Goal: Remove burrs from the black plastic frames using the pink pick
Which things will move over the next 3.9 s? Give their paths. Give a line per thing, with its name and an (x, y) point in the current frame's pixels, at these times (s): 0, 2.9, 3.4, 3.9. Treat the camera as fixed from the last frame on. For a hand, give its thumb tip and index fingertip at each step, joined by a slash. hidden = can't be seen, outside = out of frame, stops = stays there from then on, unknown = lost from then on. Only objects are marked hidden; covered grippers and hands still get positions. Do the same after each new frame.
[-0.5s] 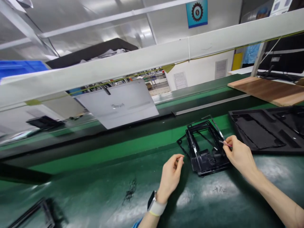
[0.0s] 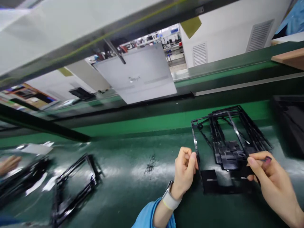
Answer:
black plastic frame: (221, 155) (208, 173) (209, 173) (211, 209)
left hand: (194, 153)/(192, 159) (178, 149)/(181, 137) (178, 150)/(181, 139) (210, 183)/(217, 185)

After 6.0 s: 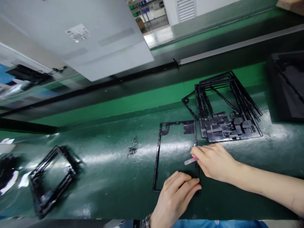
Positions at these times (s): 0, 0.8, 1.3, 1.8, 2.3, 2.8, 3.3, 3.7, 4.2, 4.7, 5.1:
pink pick: (193, 160) (192, 160) (192, 160) (191, 160) (191, 160) (191, 160) (191, 161) (194, 189) (192, 185) stops
left hand: (197, 185)/(199, 182) (197, 185)/(197, 184) (198, 185)/(198, 188) (199, 184)/(199, 187) (197, 181)/(198, 185) (189, 195)/(192, 202) (183, 190)/(188, 199) (195, 195)/(196, 194) (183, 200)/(186, 205) (177, 199)/(180, 209) (185, 205)/(186, 198)
right hand: (200, 157)/(196, 158) (201, 157)/(195, 157) (202, 158)/(195, 157) (203, 160)/(194, 157) (201, 159)/(194, 157) (202, 158)/(193, 157) (200, 158)/(195, 159) (195, 176)/(198, 179) (195, 181)/(197, 180) stops

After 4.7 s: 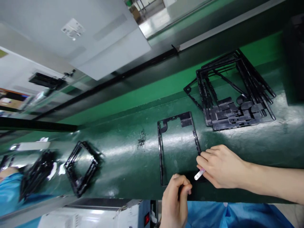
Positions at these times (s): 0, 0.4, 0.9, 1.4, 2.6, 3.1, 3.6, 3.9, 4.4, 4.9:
pink pick: (201, 172) (201, 172) (201, 172) (202, 172) (202, 170) (201, 170) (202, 170) (202, 171) (207, 192) (206, 193)
left hand: (185, 183)/(188, 192) (193, 189)/(194, 183) (170, 188)/(173, 189) (188, 183)/(192, 183) (190, 180)/(193, 184) (187, 179)/(192, 184) (190, 180)/(193, 184) (190, 180)/(193, 185) (191, 180)/(195, 184) (192, 182)/(195, 186)
right hand: (203, 168)/(204, 166) (202, 167)/(205, 166) (201, 166)/(205, 167) (203, 166)/(206, 168) (205, 163)/(207, 168) (205, 164)/(206, 168) (206, 164)/(206, 167) (206, 164)/(206, 168) (206, 183)/(210, 185) (207, 185)/(211, 187)

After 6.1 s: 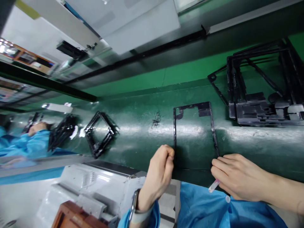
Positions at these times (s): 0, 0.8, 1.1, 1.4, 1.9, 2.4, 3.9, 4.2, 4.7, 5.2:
black plastic frame: (195, 137) (196, 136) (195, 136) (195, 136) (196, 137) (196, 136) (191, 139) (189, 139) (189, 135) (188, 134)
pink pick: (215, 184) (215, 183) (215, 184) (215, 184) (215, 185) (215, 184) (182, 146) (175, 141) (170, 144) (168, 144)
left hand: (170, 155)/(172, 161) (156, 141)/(153, 138) (199, 167)/(202, 170) (197, 168)/(200, 172) (197, 168)/(199, 172) (196, 169)/(198, 172) (177, 159)/(159, 139) (172, 157)/(158, 137) (170, 153)/(158, 138) (170, 153)/(158, 138)
right hand: (219, 175)/(220, 179) (218, 174)/(221, 180) (219, 175)/(219, 180) (220, 174)/(218, 180) (219, 174)/(218, 179) (219, 174)/(219, 179) (178, 153)/(175, 145) (175, 144)/(166, 141) (179, 139)/(171, 144) (179, 140)/(169, 144)

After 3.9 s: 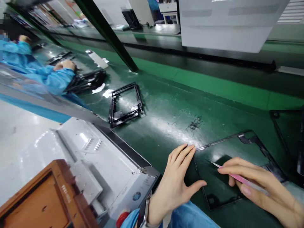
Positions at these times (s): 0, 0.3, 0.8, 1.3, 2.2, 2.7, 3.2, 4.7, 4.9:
black plastic frame: (237, 170) (237, 170) (236, 164) stops
pink pick: (237, 178) (218, 163) (204, 160) (203, 159) (203, 159) (203, 160) hidden (203, 159) (203, 159)
left hand: (204, 181)/(198, 149) (201, 176)/(197, 147) (200, 171)/(196, 147) (199, 170)/(196, 147) (199, 170)/(196, 147) stops
right hand: (233, 185)/(220, 169) (217, 166)/(205, 155) (218, 161)/(206, 161) stops

